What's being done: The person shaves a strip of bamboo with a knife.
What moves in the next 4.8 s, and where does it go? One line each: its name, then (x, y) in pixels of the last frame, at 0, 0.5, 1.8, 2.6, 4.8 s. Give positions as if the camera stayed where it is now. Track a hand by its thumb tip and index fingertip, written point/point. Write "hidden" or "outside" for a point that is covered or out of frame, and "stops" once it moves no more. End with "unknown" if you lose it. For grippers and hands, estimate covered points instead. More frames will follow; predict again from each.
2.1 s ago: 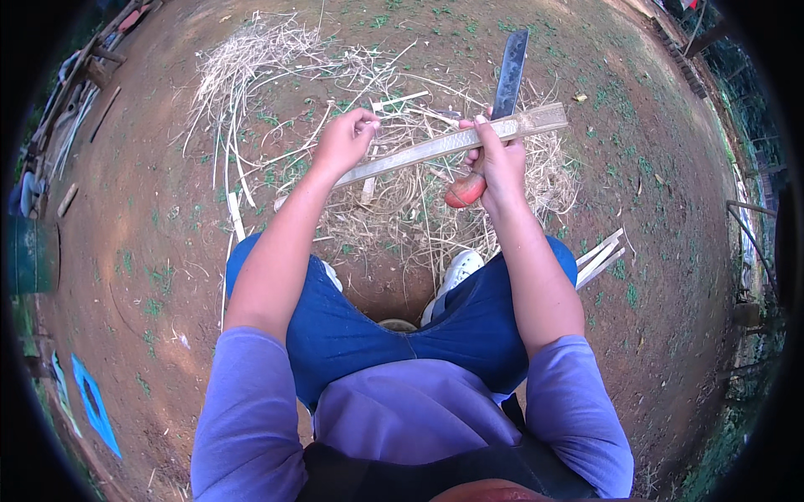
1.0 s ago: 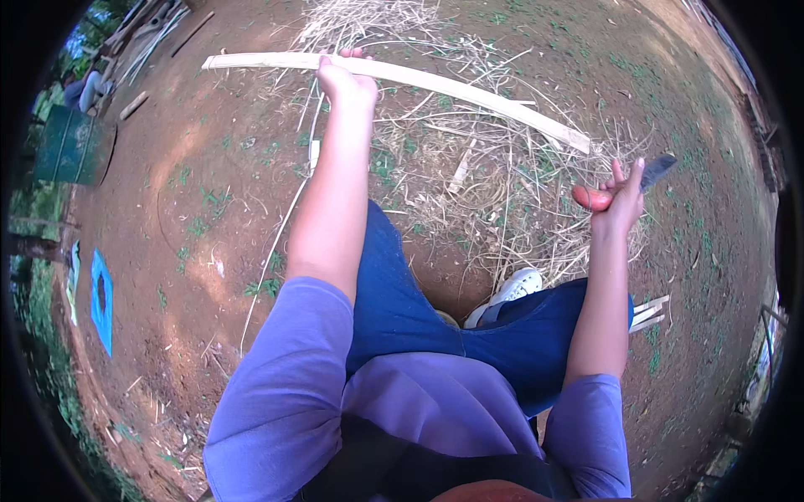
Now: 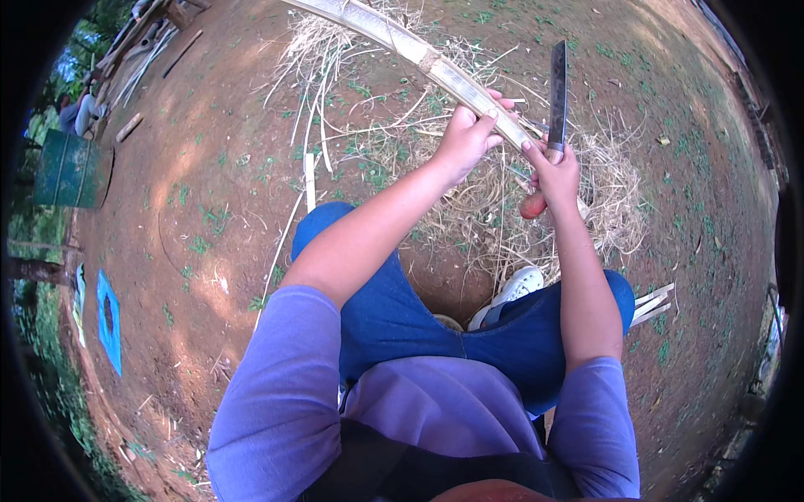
long bamboo strip: (431, 64) (415, 75) (425, 83) (452, 93) (451, 48)
large knife with red-tipped wooden handle: (557, 136) (559, 131) (530, 122) (552, 116) (484, 116)
left hand: (494, 110)/(496, 95) (316, 25)/(314, 10) (347, 36)/(349, 12) (372, 29)/(360, 37) outside
right hand: (526, 143)/(543, 142) (530, 147)/(548, 140) (496, 139)/(511, 127) (520, 122)/(530, 106) (467, 135)/(483, 66)

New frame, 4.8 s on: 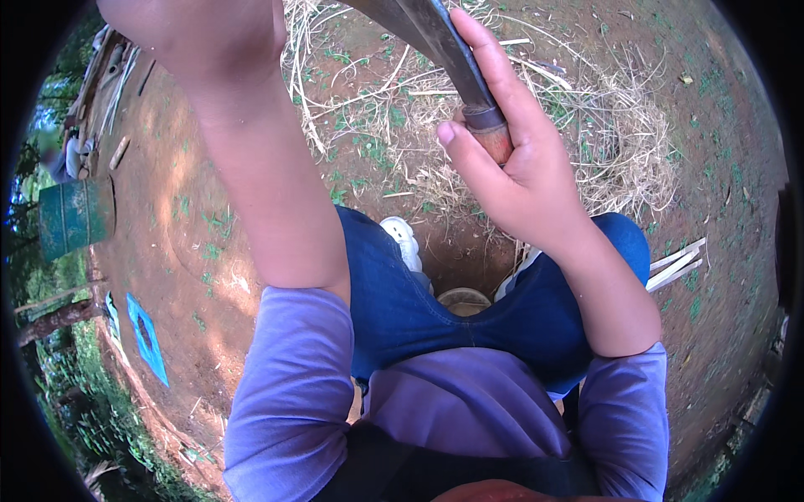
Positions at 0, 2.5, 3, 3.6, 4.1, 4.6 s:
long bamboo strip: (383, 13) hidden hidden hidden outside (324, 60)
large knife with red-tipped wooden handle: (475, 98) (463, 92) (458, 98) (453, 99) (459, 95) (416, 121)
right hand: (455, 129)/(461, 20) (458, 134)/(455, 58) (453, 137)/(455, 54) (450, 135)/(444, 63) (454, 131)/(450, 64) (442, 221)/(432, 116)

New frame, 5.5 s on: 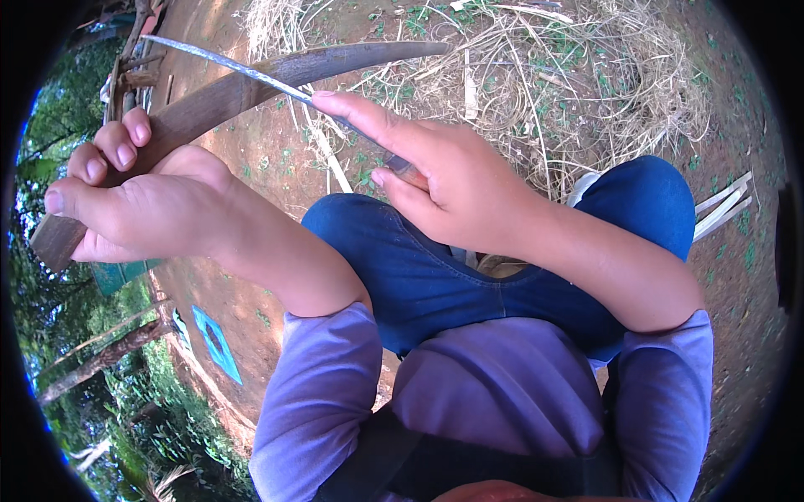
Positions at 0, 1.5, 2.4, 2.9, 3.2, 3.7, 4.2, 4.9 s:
long bamboo strip: (255, 83) (248, 87) (233, 91) (234, 85) (232, 85) (226, 89) (220, 91) (209, 104)
large knife with red-tipped wooden handle: (317, 104) (287, 131) (311, 114) (325, 102) (355, 82) (373, 82) (387, 85) (346, 123)
left hand: (44, 198)/(65, 194) (49, 194)/(62, 192) (56, 186)/(61, 190) (55, 191)/(65, 187) (51, 189)/(62, 186) (56, 193)/(65, 185) (64, 186)/(72, 184) (75, 188)/(78, 188)
right hand: (389, 179)/(317, 95) (380, 194)/(305, 116) (381, 180)/(308, 108) (391, 175)/(326, 98) (396, 161)/(337, 81) (412, 152)/(358, 85) (418, 141)/(370, 77) (391, 162)/(340, 113)

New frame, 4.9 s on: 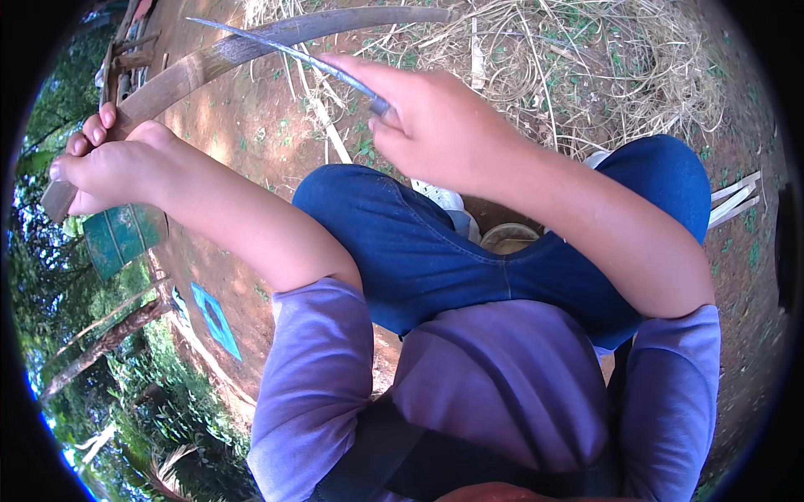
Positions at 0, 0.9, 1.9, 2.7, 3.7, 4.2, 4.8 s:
long bamboo strip: (197, 68) (206, 53) (208, 55) (210, 46) (207, 51) (212, 47) (219, 46)
large knife with red-tipped wooden handle: (345, 79) (373, 52) (403, 64) (432, 45) (407, 43) (414, 55) (439, 51)
left hand: (57, 170)/(61, 169) (47, 172)/(52, 170) (51, 147)/(65, 158) unknown
right hand: (396, 123)/(339, 68) (408, 98)/(360, 42) (433, 106)/(399, 46) (439, 85)/(413, 30) (426, 86)/(398, 63) (434, 83)/(413, 51) (452, 86)/(439, 64)

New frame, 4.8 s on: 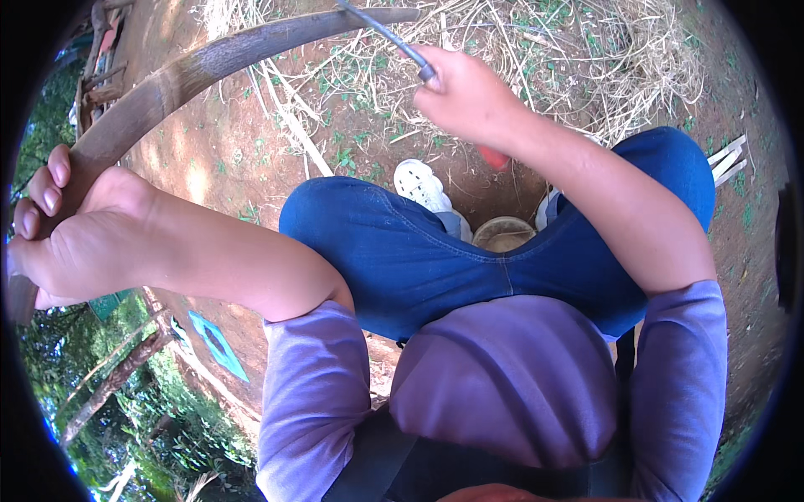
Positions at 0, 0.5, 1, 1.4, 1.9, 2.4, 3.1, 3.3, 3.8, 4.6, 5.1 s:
long bamboo strip: (173, 84) (174, 75) (175, 76) (178, 82) (175, 83) (184, 80) stops
large knife with red-tipped wooden handle: (411, 53) (312, 49) (298, 83) (326, 59) (323, 91) (332, 94) (389, 55) (417, 44) (379, 76) (410, 56) (433, 46)
right hand: (428, 88)/(411, 66) (360, 106)/(302, 41) (382, 113)/(323, 43) (390, 117)/(337, 59) (405, 134)/(345, 73) (413, 122)/(357, 69) (415, 79)/(383, 45) (422, 69)/(397, 36) (412, 100)/(383, 54) (417, 84)/(399, 51) (427, 68)/(409, 38)

